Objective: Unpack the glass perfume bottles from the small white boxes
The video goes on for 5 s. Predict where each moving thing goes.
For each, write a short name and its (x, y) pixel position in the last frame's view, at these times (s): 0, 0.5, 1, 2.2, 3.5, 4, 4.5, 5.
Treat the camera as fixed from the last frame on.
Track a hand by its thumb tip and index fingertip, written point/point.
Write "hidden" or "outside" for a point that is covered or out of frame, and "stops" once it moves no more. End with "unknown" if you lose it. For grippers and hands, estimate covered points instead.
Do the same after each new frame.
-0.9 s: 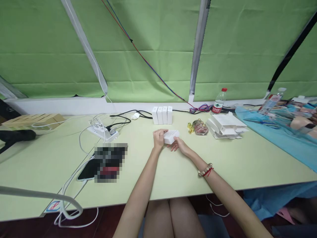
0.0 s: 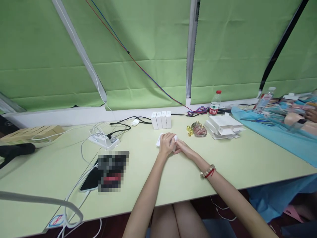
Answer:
right hand: (174, 140)/(171, 143) (174, 140)/(171, 144) (174, 139)/(171, 144) (174, 141)/(172, 145) (175, 138)/(172, 144) (175, 140)/(173, 143) (177, 143)/(176, 137) (176, 145)/(172, 140)

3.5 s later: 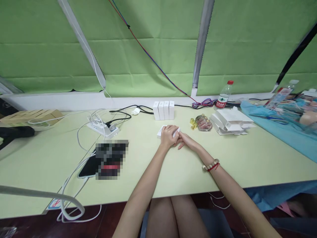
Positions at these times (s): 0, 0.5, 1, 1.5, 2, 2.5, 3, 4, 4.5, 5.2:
round green glass perfume bottle: hidden hidden hidden hidden hidden hidden (177, 138) (178, 134) (181, 129) (180, 131)
left hand: (176, 132)/(179, 129) (174, 130)/(177, 129) (172, 129)/(175, 130) (171, 129)/(173, 130) (170, 128)/(174, 130) (171, 128)/(174, 131) (175, 131)/(177, 131) (171, 128)/(173, 130) (167, 126)/(169, 128) (178, 132)/(174, 127)
right hand: (176, 131)/(173, 137) (176, 133)/(173, 136) (178, 136)/(177, 129) (177, 138)/(173, 132) (177, 137)/(172, 134) (177, 138)/(174, 137) (174, 140)/(174, 136) (180, 135)/(180, 133) (184, 129)/(183, 127) (182, 132)/(181, 130)

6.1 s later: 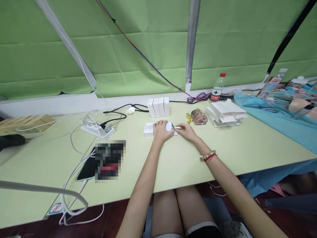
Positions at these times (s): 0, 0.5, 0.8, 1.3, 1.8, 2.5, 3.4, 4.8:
small white box: (157, 129) (154, 129) (153, 129) (148, 131) stops
left hand: (172, 128)/(168, 123) (169, 126)/(167, 121) (169, 127)/(167, 121) (163, 124)/(164, 118) (180, 131)/(179, 121) (181, 128)/(180, 127) (180, 128)/(181, 125) (180, 128)/(181, 124)
right hand: (176, 131)/(175, 127) (180, 123)/(179, 122) (182, 120)/(181, 119) (185, 119)/(183, 116) (176, 124)/(178, 120) (175, 125)/(178, 124) (177, 125)/(177, 124) (177, 125)/(177, 120)

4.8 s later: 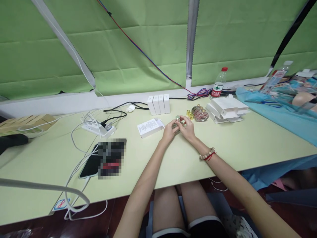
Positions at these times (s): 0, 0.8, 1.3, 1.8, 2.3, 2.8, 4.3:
round green glass perfume bottle: (178, 122) (179, 122) (178, 124) (178, 125) (174, 122) (176, 123) (189, 122)
left hand: (180, 125)/(181, 121) (181, 126)/(180, 122) (182, 126)/(180, 125) (180, 129)/(179, 121) (177, 126)/(173, 118) (182, 127)/(175, 118) (179, 128)/(181, 124)
right hand: (178, 122)/(177, 117) (176, 122)/(178, 119) (179, 117)/(178, 115) (180, 117)/(180, 119) (187, 120)/(188, 119) (192, 119)/(192, 116) (192, 121)/(191, 118)

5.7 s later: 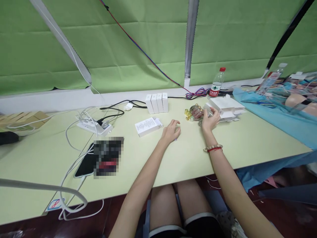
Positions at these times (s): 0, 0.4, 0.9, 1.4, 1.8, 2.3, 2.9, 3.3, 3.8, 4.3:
small white box: (148, 126) (148, 126) (148, 126) (148, 126) (148, 126) (148, 126) (148, 126) (148, 126) (146, 127) (161, 129)
left hand: (179, 128)/(181, 124) (188, 138)/(183, 139) (179, 125)/(177, 134) (160, 116)/(171, 124) (157, 119)/(167, 121) (159, 120)/(166, 121) (161, 120)/(166, 121) (166, 121)/(168, 123) (158, 121)/(156, 118) (176, 127)/(177, 125)
right hand: (207, 110)/(210, 109) (203, 110)/(208, 109) (200, 112)/(210, 107) (171, 130)/(169, 126) (168, 130)/(166, 129) (179, 121)/(179, 121) (187, 124)/(184, 124) (188, 124)/(185, 123) (179, 128)/(175, 125) (177, 128)/(174, 127)

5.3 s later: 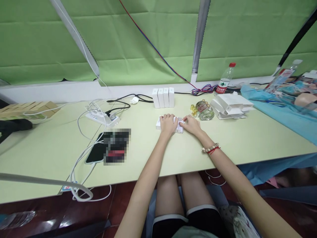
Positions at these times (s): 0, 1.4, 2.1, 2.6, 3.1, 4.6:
white cardboard box insert: (181, 126) (179, 120) (205, 99) (262, 98) (253, 104) (247, 101)
left hand: (177, 118)/(177, 120) (169, 113)/(171, 113) (167, 114)/(168, 115) (168, 115)/(168, 116) (169, 116)/(170, 116) (170, 116)/(170, 117)
right hand: (181, 123)/(183, 122) (183, 118)/(182, 119) (216, 103)/(211, 99) (263, 113)/(272, 111) (256, 112)/(261, 109) (250, 112)/(251, 109)

